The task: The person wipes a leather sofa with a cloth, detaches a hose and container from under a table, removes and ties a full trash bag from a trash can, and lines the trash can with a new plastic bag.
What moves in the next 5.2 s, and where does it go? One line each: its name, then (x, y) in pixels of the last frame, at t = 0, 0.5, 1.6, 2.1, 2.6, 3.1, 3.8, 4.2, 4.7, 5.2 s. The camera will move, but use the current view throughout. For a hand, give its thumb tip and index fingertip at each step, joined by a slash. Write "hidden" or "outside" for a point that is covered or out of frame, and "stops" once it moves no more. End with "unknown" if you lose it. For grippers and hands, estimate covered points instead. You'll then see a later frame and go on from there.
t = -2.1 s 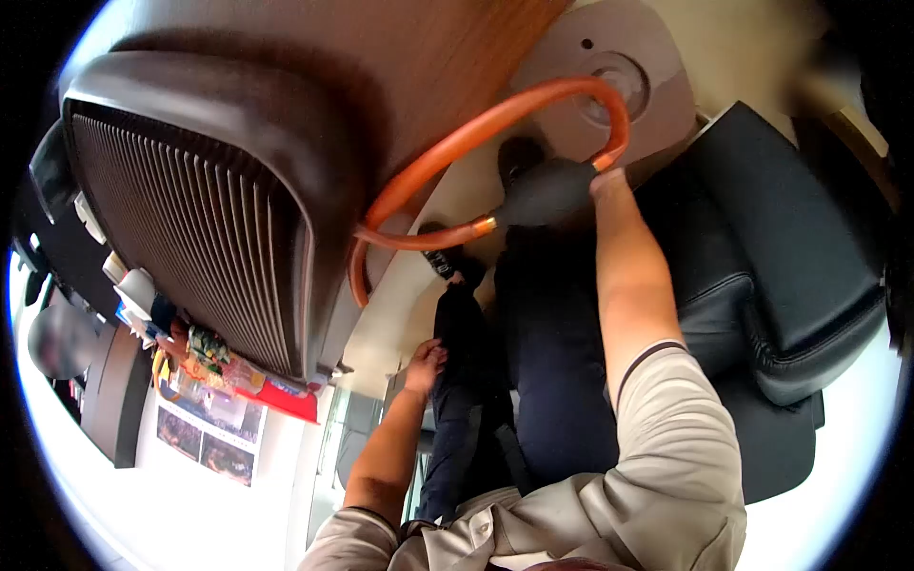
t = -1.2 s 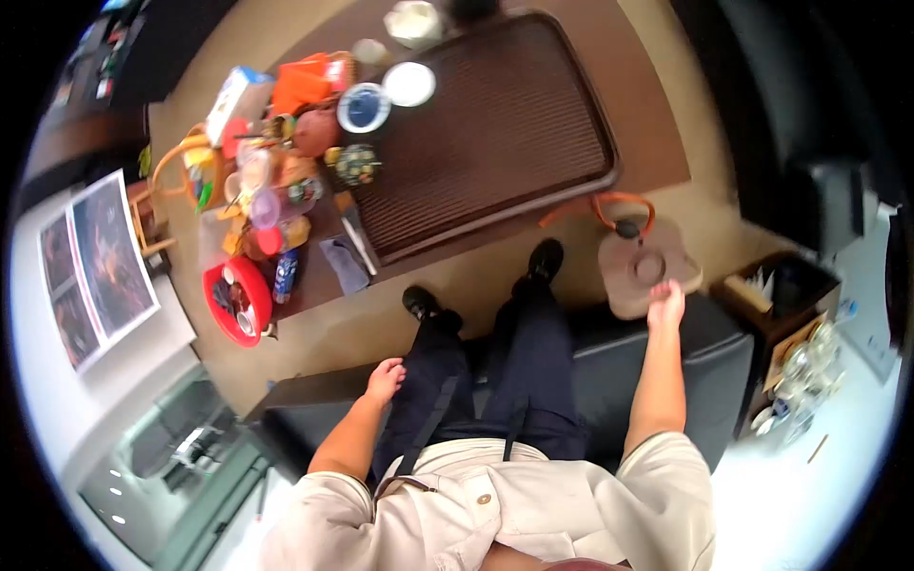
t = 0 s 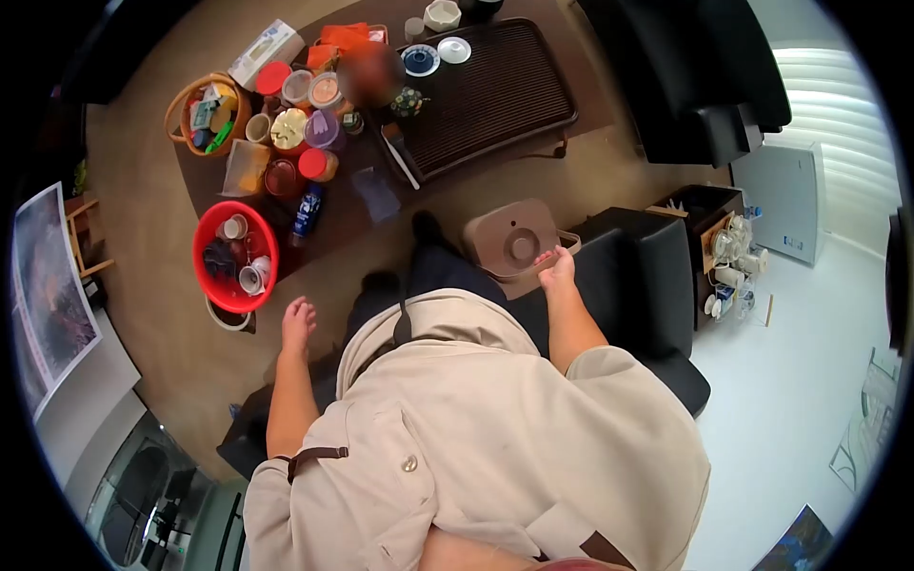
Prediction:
brown lidded bucket with handle: (516, 246) (512, 287) (168, 345) (204, 341) stops
orange hose with black bulb: (560, 148) (560, 148) (560, 148) (560, 148) (560, 148) (560, 148) (560, 148) (544, 149) (529, 145) (590, 153)
left hand: (309, 306)/(308, 299) (262, 385)/(265, 382) (273, 427)/(277, 423) (307, 423)/(314, 419) (279, 409)/(283, 405) (292, 336)/(297, 334) (413, 255)/(408, 253) (464, 243)/(456, 245) (570, 158)/(562, 154) (586, 155)/(584, 157)
right hand: (557, 245)/(553, 249) (535, 294)/(530, 291) (147, 361)/(148, 359) (183, 358)/(186, 349) (239, 391)/(244, 392) (493, 305)/(489, 307) (514, 236)/(513, 239) (530, 153)/(536, 159) (523, 148)/(526, 148) (589, 155)/(583, 152)

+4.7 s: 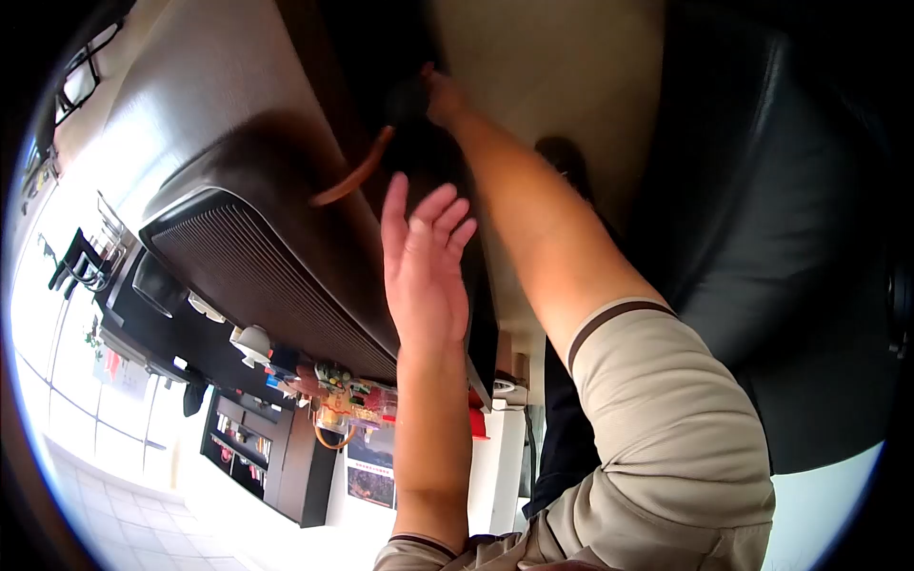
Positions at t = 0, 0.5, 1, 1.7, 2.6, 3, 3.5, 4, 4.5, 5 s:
orange hose with black bulb: (407, 103) (397, 68) (319, 117) (378, 102) (378, 102) (378, 102) (378, 102) (378, 102) hidden hidden
roll of black trash bags: (430, 433) (430, 433) (430, 433) (430, 433) (430, 433) (447, 454) (469, 479) (507, 476) (527, 462) (522, 465)
left hand: (409, 220)/(402, 178) (378, 217)/(401, 168) (380, 278)/(380, 236) (433, 272)/(450, 245) (533, 444)/(534, 434) (566, 435)/(569, 430) (486, 479)/(484, 469) (505, 476)/(504, 470) (525, 462)/(523, 458) (521, 465)/(518, 461)
right hand: (419, 94)/(422, 74) (422, 21)/(410, 32) (217, 52)/(199, 65) (551, 95)/(548, 94) (443, 441)/(437, 438) (430, 412)/(427, 407) (474, 484)/(464, 478) (507, 477)/(502, 475) (476, 481)/(476, 480) (446, 489)/(447, 487)

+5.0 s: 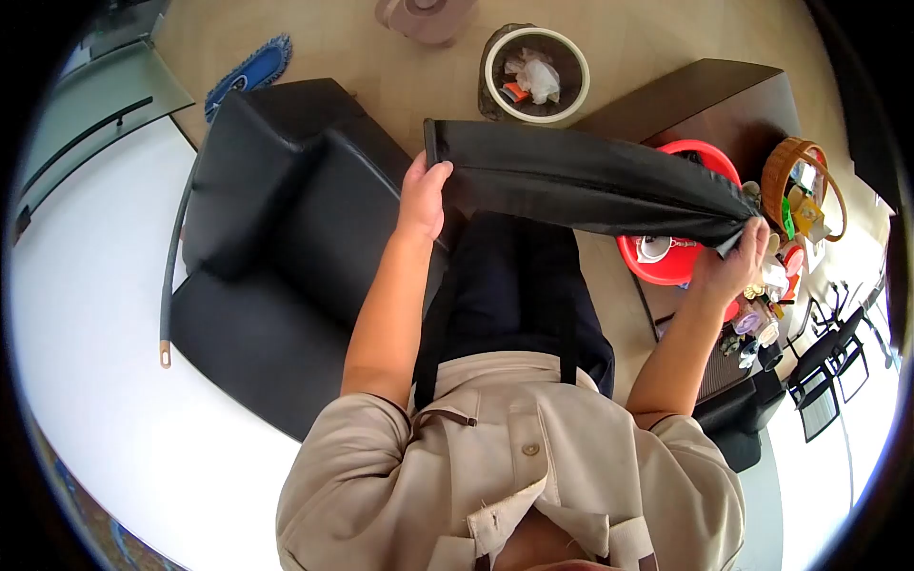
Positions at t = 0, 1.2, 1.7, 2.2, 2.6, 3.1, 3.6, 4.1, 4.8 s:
roll of black trash bags: (431, 151) (397, 175) (416, 242) (431, 233) (410, 235) (389, 232) (386, 369) (359, 286) (736, 149)
new black trash bag: (593, 178) (575, 176) (584, 236) (589, 217) (573, 203) (556, 195) (559, 260) (474, 149) (589, 261)
left hand: (448, 166)/(453, 149) (415, 188)/(418, 156) (428, 264)/(450, 216) (444, 241)/(476, 208) (427, 227)/(444, 202) (392, 226)/(406, 204) (419, 389)/(431, 373) (350, 277)/(379, 249) (733, 147)/(742, 144)
right hand: (757, 220)/(751, 214) (764, 205)/(758, 201) (766, 195)/(760, 192) (759, 184)/(752, 184) (751, 164)/(747, 165) (749, 147)/(748, 151) (694, 90)/(697, 95) (610, 94)/(611, 91) (544, 308)/(540, 297)

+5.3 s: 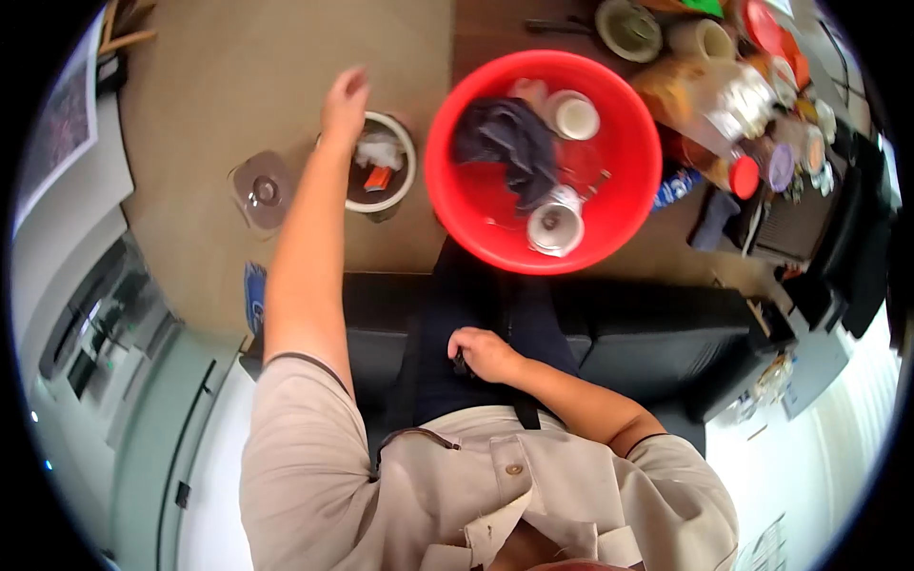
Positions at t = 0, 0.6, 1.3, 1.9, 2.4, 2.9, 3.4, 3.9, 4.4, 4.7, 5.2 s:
new black trash bag: (464, 357) (464, 277) (482, 332) (488, 339) (454, 287) (438, 240) (431, 218) (429, 218) (421, 202) (413, 202) (400, 203)
white trash can rim ring: (371, 161) (371, 168) outside outside outside stops
filled black trash bag: (374, 163) (374, 163) (374, 163) (374, 163) (374, 163) (382, 176) (364, 182) (356, 182) (362, 182) (357, 170) (362, 190)
left hand: (369, 90)/(368, 75) (376, 211)/(374, 216) (367, 39)/(373, 44) (448, 12)/(445, 24) (355, 155)/(353, 157) (357, 222)/(366, 218) (328, 224)/(329, 223) (309, 227)/(310, 226) (331, 206)/(338, 203) (349, 213)/(352, 204) (319, 227)/(322, 220)
right hand: (467, 349)/(457, 352) (430, 281)/(436, 281) (445, 312)/(449, 312) (455, 301)/(456, 298) (426, 239)/(434, 231) (420, 169)/(424, 172) (418, 166)/(427, 165) (419, 170)/(425, 172) (385, 180)/(389, 180) (344, 191)/(354, 199) (391, 193)/(394, 179)

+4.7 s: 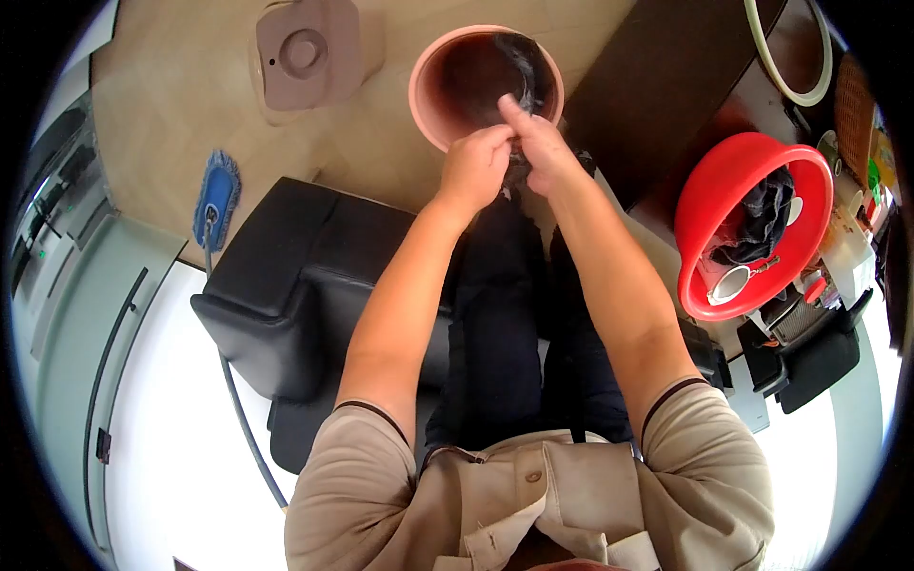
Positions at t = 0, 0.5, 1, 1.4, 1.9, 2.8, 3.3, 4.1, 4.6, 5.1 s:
new black trash bag: (582, 168) (581, 165) (581, 161) hidden hidden hidden hidden hidden hidden (679, 190)
filled black trash bag: (520, 83) (487, 109) (517, 89) (528, 124) (510, 140) (485, 128) (514, 139) (508, 128) (494, 139) (534, 124)
left hand: (503, 140)/(508, 130) (426, 137)/(436, 127) (485, 176)/(461, 121) (524, 140)/(522, 129) (518, 177)/(508, 115) (502, 154)/(499, 161) (511, 149)/(499, 128) (520, 170)/(525, 151) (498, 167)/(502, 154) (479, 178)/(492, 165)
right hand: (505, 104)/(497, 119) (521, 132)/(530, 115) (497, 158)/(490, 146) (486, 235)/(480, 224) (537, 213)/(538, 193) (564, 231)/(556, 229) (434, 257)/(431, 271) (548, 149)/(546, 151) (540, 165)/(550, 148) (515, 224)/(528, 225)

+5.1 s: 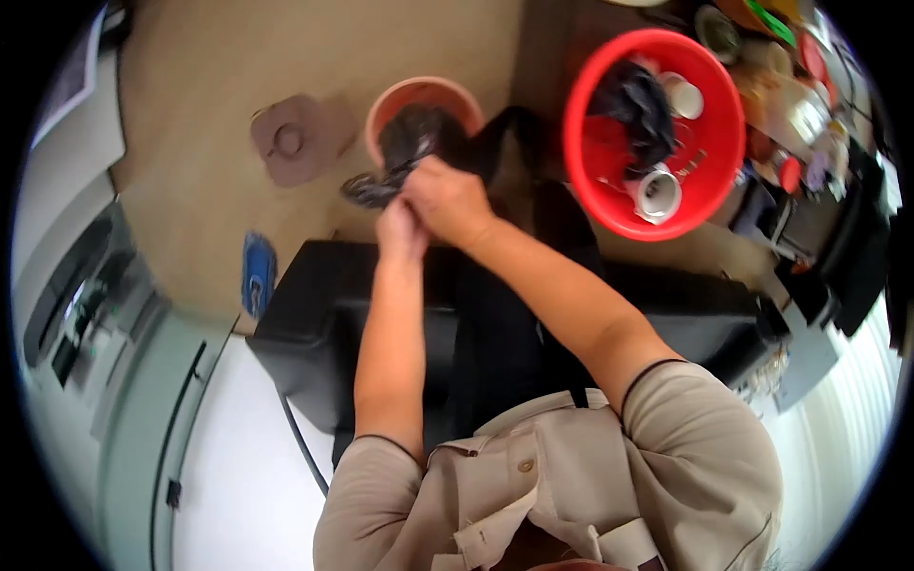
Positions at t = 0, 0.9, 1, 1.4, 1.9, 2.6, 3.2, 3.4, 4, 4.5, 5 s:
new black trash bag: (500, 136) hidden hidden hidden (358, 241) (335, 321) (326, 301) (340, 302) (357, 326) (368, 298) (345, 306)
filled black trash bag: (417, 146) (731, 129) (701, 118) (693, 124) stops
left hand: (392, 195)/(400, 184) (784, 228)/(796, 198) (759, 198)/(764, 169) (592, 155)/(594, 93) (358, 277)/(359, 268) (308, 327)/(304, 327) (361, 332)/(354, 315) (356, 323)/(354, 312) (331, 316)/(342, 302) (371, 318)/(367, 299) (359, 317)/(360, 324)
right hand: (389, 209)/(395, 206) (498, 276)/(492, 272) (491, 276)/(488, 265) (506, 225)/(492, 210) (392, 205)/(391, 181) (376, 308)/(362, 280) (355, 325)/(350, 303) (361, 322)/(364, 305) (370, 320)/(360, 294) (386, 295)/(375, 272) (367, 326)/(369, 311)

